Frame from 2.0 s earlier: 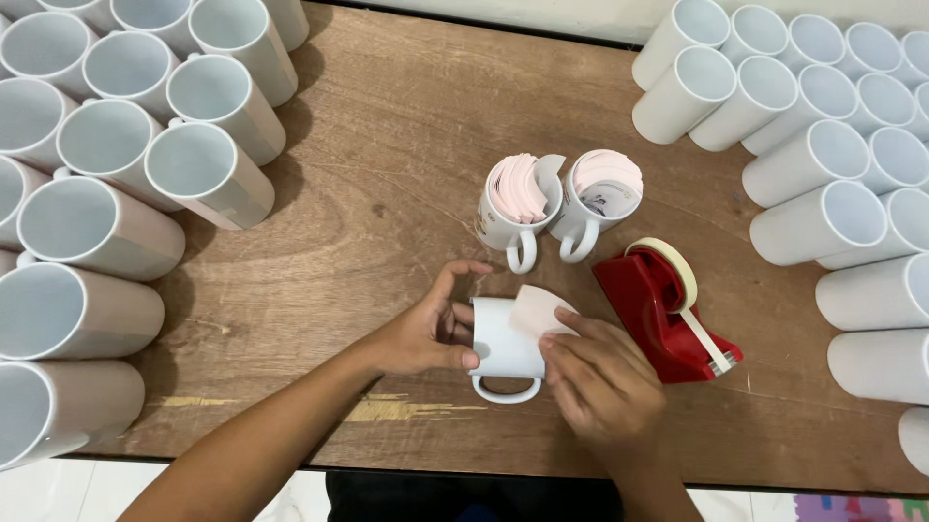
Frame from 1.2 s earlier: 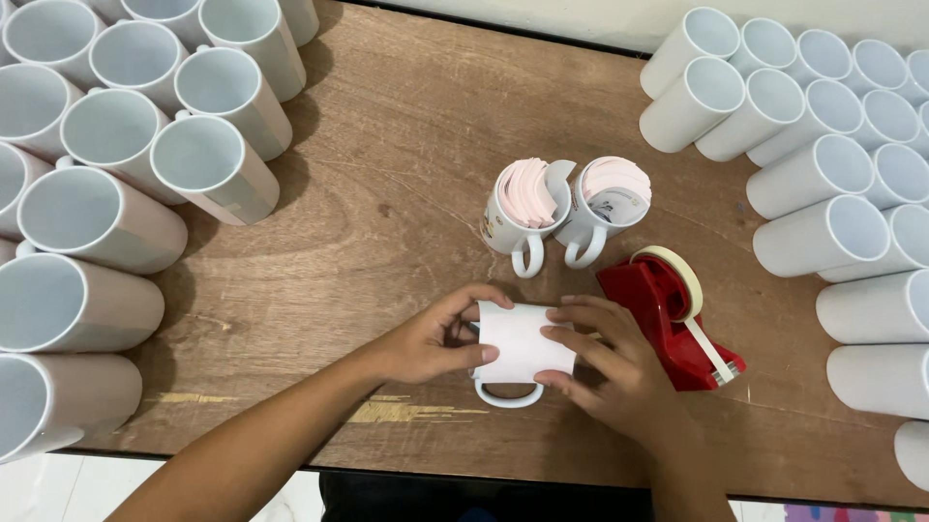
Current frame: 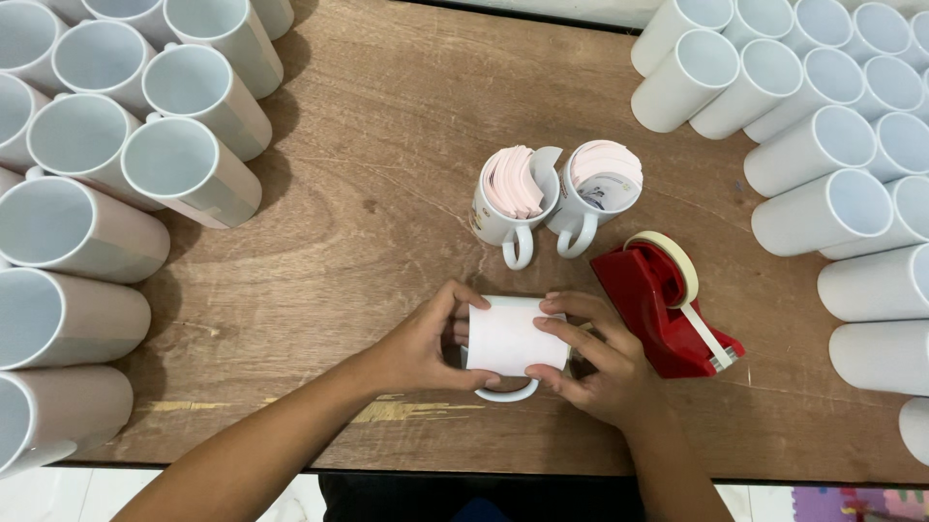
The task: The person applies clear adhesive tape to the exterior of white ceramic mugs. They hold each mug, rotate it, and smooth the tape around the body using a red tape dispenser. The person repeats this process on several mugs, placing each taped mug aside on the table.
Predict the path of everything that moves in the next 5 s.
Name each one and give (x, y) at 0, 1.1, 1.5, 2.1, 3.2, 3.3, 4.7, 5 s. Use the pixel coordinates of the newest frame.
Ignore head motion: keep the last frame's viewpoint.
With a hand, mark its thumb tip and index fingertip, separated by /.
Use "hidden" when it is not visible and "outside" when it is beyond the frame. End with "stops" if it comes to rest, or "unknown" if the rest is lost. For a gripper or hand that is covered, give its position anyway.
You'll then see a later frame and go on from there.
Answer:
small piece of tape: hidden hidden hidden (731, 349) (715, 392) (619, 350) hidden hidden
right hand: (527, 370)/(539, 322) (661, 353)/(685, 328) (729, 342)/(717, 328) (741, 353)/(733, 356) (707, 394)/(708, 392) (627, 360)/(623, 353) (509, 296)/(528, 278) (506, 302)/(523, 280)

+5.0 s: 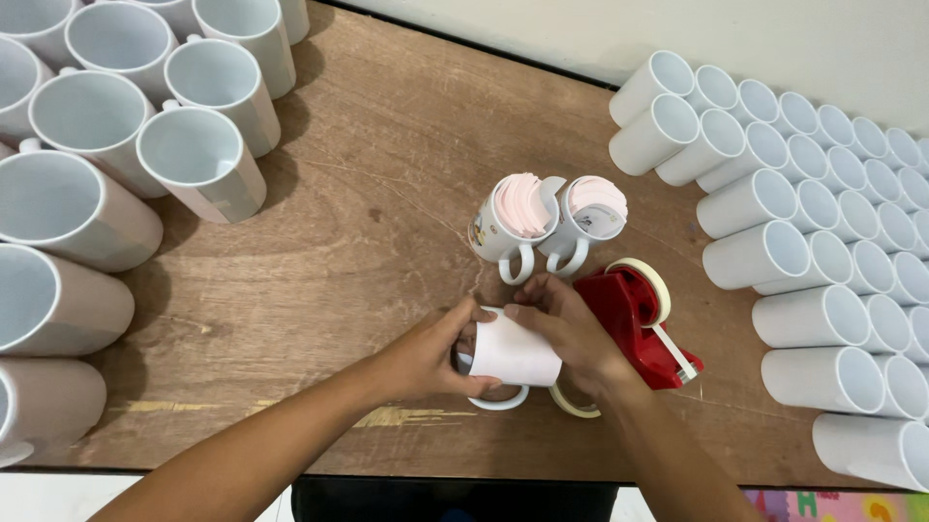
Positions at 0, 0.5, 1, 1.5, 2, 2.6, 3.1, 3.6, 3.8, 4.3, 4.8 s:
small piece of tape: hidden hidden (679, 354) (698, 358) (699, 384) (597, 410) (515, 384) (514, 381) (510, 383) hidden hidden
right hand: (507, 314)/(520, 295) (585, 359)/(604, 324) (687, 361)/(677, 354) (708, 362)/(694, 364) (702, 392)/(729, 391) (600, 418)/(640, 445) (516, 384)/(560, 414) (515, 383)/(557, 401) (514, 387)/(551, 399) (511, 385)/(535, 368) (514, 378)/(539, 371)

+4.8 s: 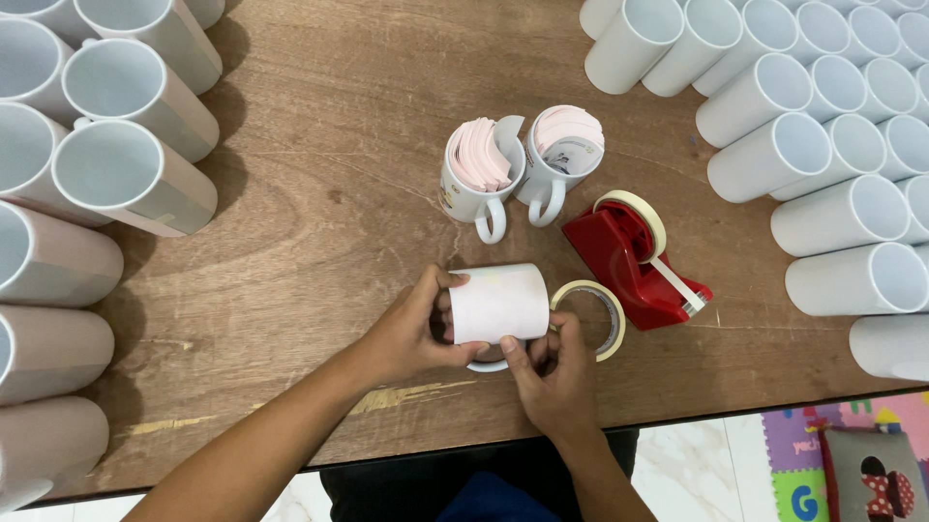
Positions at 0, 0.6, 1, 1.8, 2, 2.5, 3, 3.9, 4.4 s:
white ceramic mug: (498, 304) (496, 302) (495, 302) (443, 339) (419, 358) (233, 312) (123, 265) stops
white ceramic mug: (858, 280) (858, 280) (858, 280) (858, 280) (858, 280) (858, 280) (858, 280) (858, 280) outside
left hand: (482, 353)/(463, 292) (483, 351)/(460, 287) (484, 350)/(464, 277) (420, 391)/(481, 377) (375, 384)/(390, 408) (242, 373)/(161, 358) (210, 366)/(94, 322) (391, 355)/(347, 318) (740, 403)/(736, 372)
right hand: (506, 341)/(533, 328) (511, 334)/(537, 332) (513, 332)/(535, 333) (483, 381)/(495, 290) (440, 401)/(428, 319) (269, 362)/(226, 286) (160, 324)/(140, 234) (404, 296)/(406, 259) (841, 303)/(859, 294)

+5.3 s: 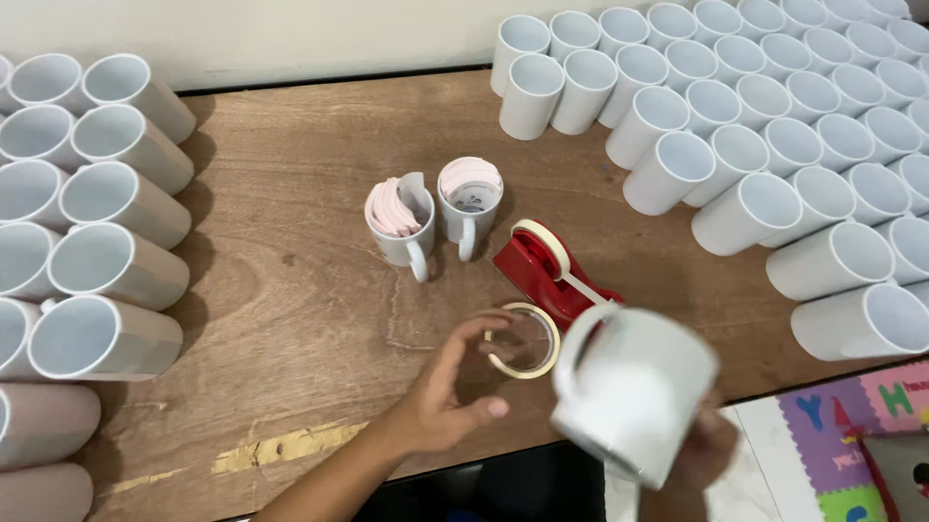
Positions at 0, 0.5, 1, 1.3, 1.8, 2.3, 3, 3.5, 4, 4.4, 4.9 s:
white ceramic mug: (636, 394) (428, 364) (428, 340) (427, 335) (426, 335) (420, 336) (418, 326) stops
pale pink transfer paper: (414, 190) (414, 190) (414, 190) (414, 190) (415, 187) (450, 341) (461, 341) stops
left hand: (506, 401)/(506, 324) (433, 360)/(418, 339) (425, 349)/(432, 318) (426, 363)/(434, 322) (427, 363)/(434, 323) (429, 354)/(433, 328) (427, 359)/(389, 321) (433, 368)/(419, 313) (430, 369)/(417, 312) (428, 369)/(411, 310) (428, 368)/(408, 310)
right hand: (704, 416)/(689, 371) (508, 394)/(486, 319) (469, 354)/(476, 295) (458, 289)/(466, 260) (415, 193)/(422, 175) (416, 326)/(408, 300) (462, 362)/(456, 317) (467, 364)/(458, 314) (465, 368)/(458, 314) stops

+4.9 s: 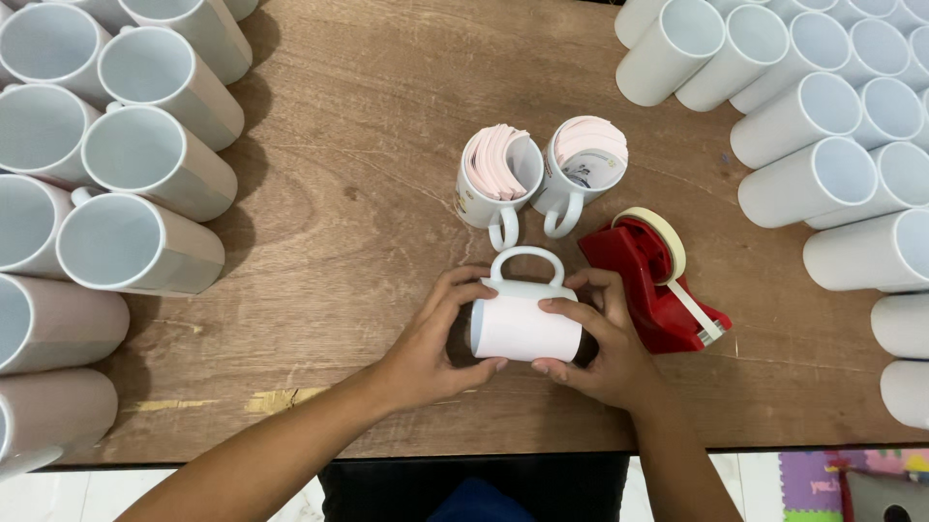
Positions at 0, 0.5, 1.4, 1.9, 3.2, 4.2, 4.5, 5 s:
small piece of tape: hidden hidden hidden hidden hidden (720, 332) (721, 347) (770, 370)
right hand: (534, 365)/(542, 306) (534, 365)/(541, 304) (534, 367)/(540, 305) (536, 368)/(542, 305) (686, 316)/(704, 299) (728, 342)/(721, 324) (725, 356)/(742, 332) (774, 369)/(778, 369)

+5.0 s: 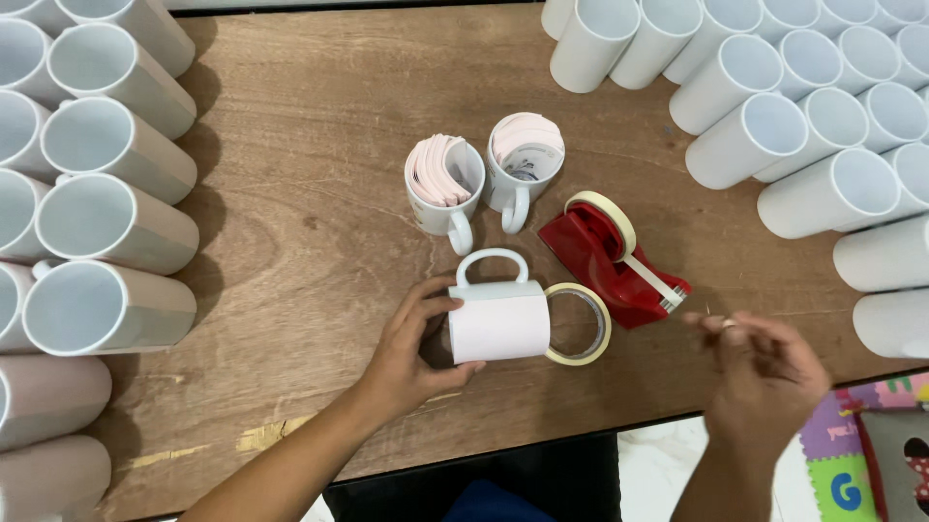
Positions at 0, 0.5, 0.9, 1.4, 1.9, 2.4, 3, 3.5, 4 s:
small piece of tape: (726, 323) (514, 299) (493, 303) (491, 303) (493, 316) (493, 305) stops
small piece of tape: hidden hidden hidden hidden hidden hidden (658, 283) (677, 286) (691, 307)
right hand: (730, 322)/(732, 321) (513, 303)/(509, 300) (489, 310)/(493, 301) (492, 300)/(515, 295) (485, 338)/(507, 293) (684, 291)/(684, 273) (670, 289)/(664, 288) (687, 290)/(683, 289) (694, 306)/(710, 305)

